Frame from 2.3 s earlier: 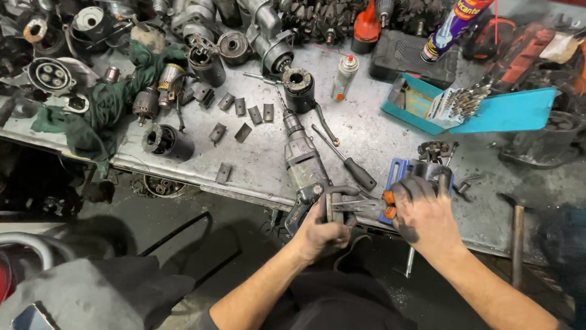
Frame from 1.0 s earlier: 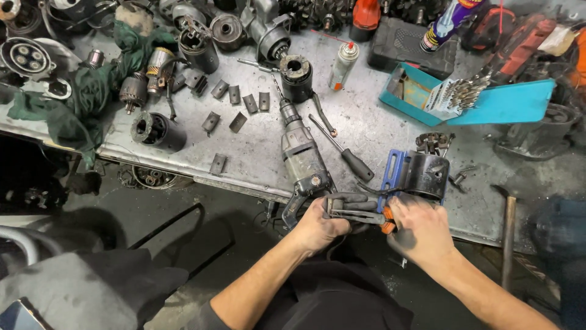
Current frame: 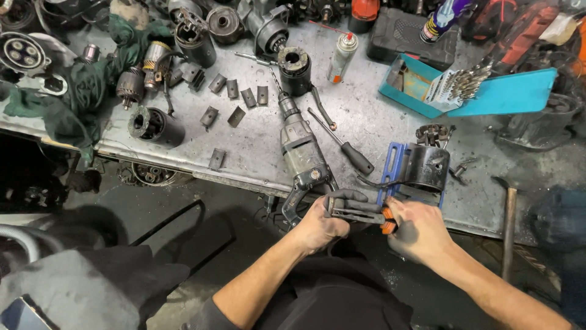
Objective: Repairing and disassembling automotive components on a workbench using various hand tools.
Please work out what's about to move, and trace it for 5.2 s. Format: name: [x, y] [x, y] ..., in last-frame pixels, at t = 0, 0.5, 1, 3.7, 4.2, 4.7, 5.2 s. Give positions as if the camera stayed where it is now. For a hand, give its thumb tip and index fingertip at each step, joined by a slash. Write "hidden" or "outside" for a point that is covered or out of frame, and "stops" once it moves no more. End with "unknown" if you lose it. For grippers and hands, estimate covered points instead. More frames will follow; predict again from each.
orange-handled needle-nose pliers: [383, 219] [373, 210] [363, 208] hidden hidden hidden [319, 122]
small curved metal block with a hole: [329, 206] [321, 194] [313, 211] hidden hidden hidden hidden
left hand: [350, 219]/[366, 199] [342, 214]/[352, 188] [322, 202]/[322, 206] unknown
right hand: [396, 234]/[387, 196] [381, 218]/[387, 199] [376, 225]/[378, 203] outside outside outside outside

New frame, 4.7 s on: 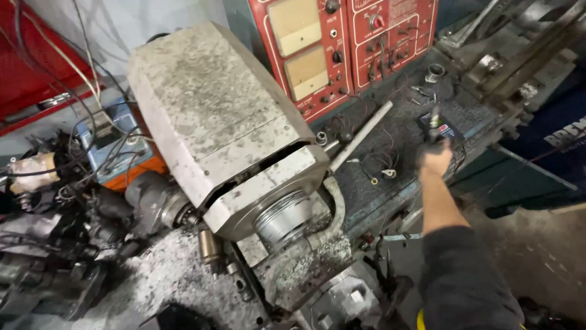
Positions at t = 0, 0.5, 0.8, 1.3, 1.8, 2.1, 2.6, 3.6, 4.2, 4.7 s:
dark-handled combination pliers: [433, 133] [330, 310] outside outside outside outside outside outside outside outside
right hand: [435, 141]/[441, 141] outside outside outside outside outside outside outside outside outside

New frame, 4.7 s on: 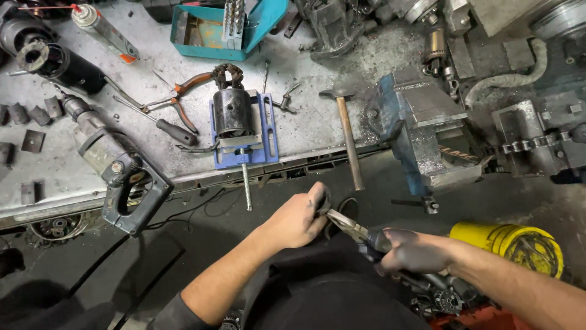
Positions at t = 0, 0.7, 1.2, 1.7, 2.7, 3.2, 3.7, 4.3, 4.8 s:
small curved metal block with a hole: [322, 205] [303, 192] [302, 199] [304, 198] [311, 198] [314, 198] [312, 204] [314, 205] [316, 224]
dark-handled combination pliers: [369, 238] [366, 294] [367, 218] [364, 184] [364, 187] [367, 190] [368, 201] [369, 206] [373, 225]
left hand: [324, 219]/[319, 198] [305, 200]/[308, 196] [291, 169]/[313, 187] [296, 179]/[308, 185] [305, 177]/[314, 173] [321, 200]/[326, 182] [333, 218]/[326, 183] [329, 216]/[331, 193] [319, 236]/[341, 200]
right hand: [386, 269]/[384, 262] [397, 304]/[367, 296] [360, 234]/[355, 188] [385, 202]/[363, 158] [396, 205]/[376, 154] [390, 198]/[382, 164] [392, 200]/[386, 177] [397, 204]/[386, 184] [412, 228]/[385, 189]

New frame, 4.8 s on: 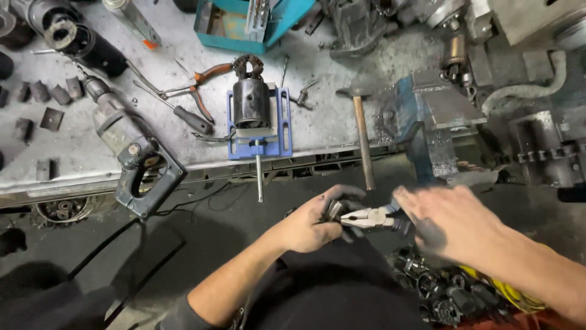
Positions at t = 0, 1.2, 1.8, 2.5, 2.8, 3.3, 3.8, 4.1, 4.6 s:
small curved metal block with a hole: [333, 211] [326, 197] [332, 200] [328, 205] [327, 206] [328, 206] [341, 209] [340, 217] [343, 215]
dark-handled combination pliers: [389, 217] [380, 196] [385, 192] [383, 196] [379, 203] [380, 207] [385, 217] [390, 232] [400, 245]
left hand: [335, 223]/[360, 188] [309, 165]/[348, 161] [318, 171]/[355, 168] [324, 175]/[342, 171] [342, 223]/[338, 180] [344, 219]/[343, 196] [335, 218]/[343, 192] [336, 229]/[358, 207] [342, 230]/[354, 212]
right hand: [430, 222]/[404, 182] [394, 221]/[378, 172] [411, 203]/[384, 162] [398, 194]/[387, 164] [398, 209]/[395, 174] [402, 210]/[387, 183] [402, 232]/[396, 201] [405, 239]/[398, 222] [410, 275]/[400, 263]

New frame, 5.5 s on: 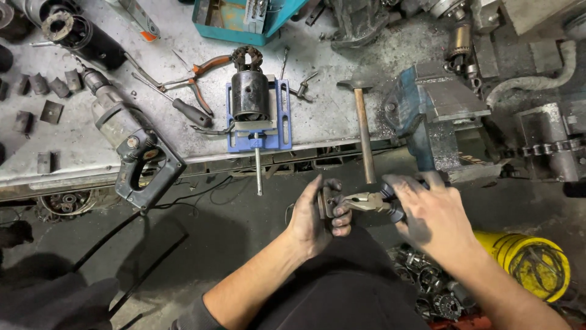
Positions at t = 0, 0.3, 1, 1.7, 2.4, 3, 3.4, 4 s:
small curved metal block with a hole: [326, 202] [327, 204] [326, 204] [333, 201] [337, 197] [335, 200] [338, 203] [340, 197]
dark-handled combination pliers: [386, 202] [385, 194] [395, 192] [468, 174] [389, 186] [391, 198] [394, 201] [394, 202]
left hand: [319, 175]/[338, 189] [322, 176]/[339, 190] [324, 184]/[332, 194] [330, 182]/[352, 191] [331, 177]/[350, 184] [348, 218]/[349, 181] [362, 215]/[355, 181] [359, 210]/[361, 196]
right hand: [398, 229]/[386, 174] [403, 209]/[391, 167] [403, 208]/[399, 175] [454, 185]/[451, 173] [413, 201]/[384, 162] [412, 202]/[403, 167] [413, 205]/[409, 175] [413, 208]/[408, 178]

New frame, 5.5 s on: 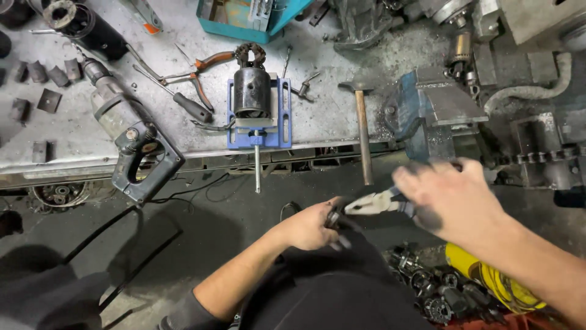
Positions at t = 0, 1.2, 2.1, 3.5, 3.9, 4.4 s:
small curved metal block with a hole: [333, 218] [299, 196] [337, 143] [328, 132] [337, 135] [329, 141]
dark-handled combination pliers: [394, 199] [332, 104] stops
wooden-handled hammer: [363, 128] [363, 128] [368, 103] [390, 169] [376, 203] [370, 171]
left hand: [337, 237]/[350, 193] [297, 178]/[308, 189] [330, 133]/[341, 145] [319, 113]/[315, 110] [322, 122]/[338, 130] [320, 131]/[334, 128]
right hand: [426, 204]/[398, 171] [330, 125]/[346, 100] [364, 151]/[384, 127] [399, 190]/[403, 179] [389, 203]/[396, 191] [390, 193]/[401, 174]

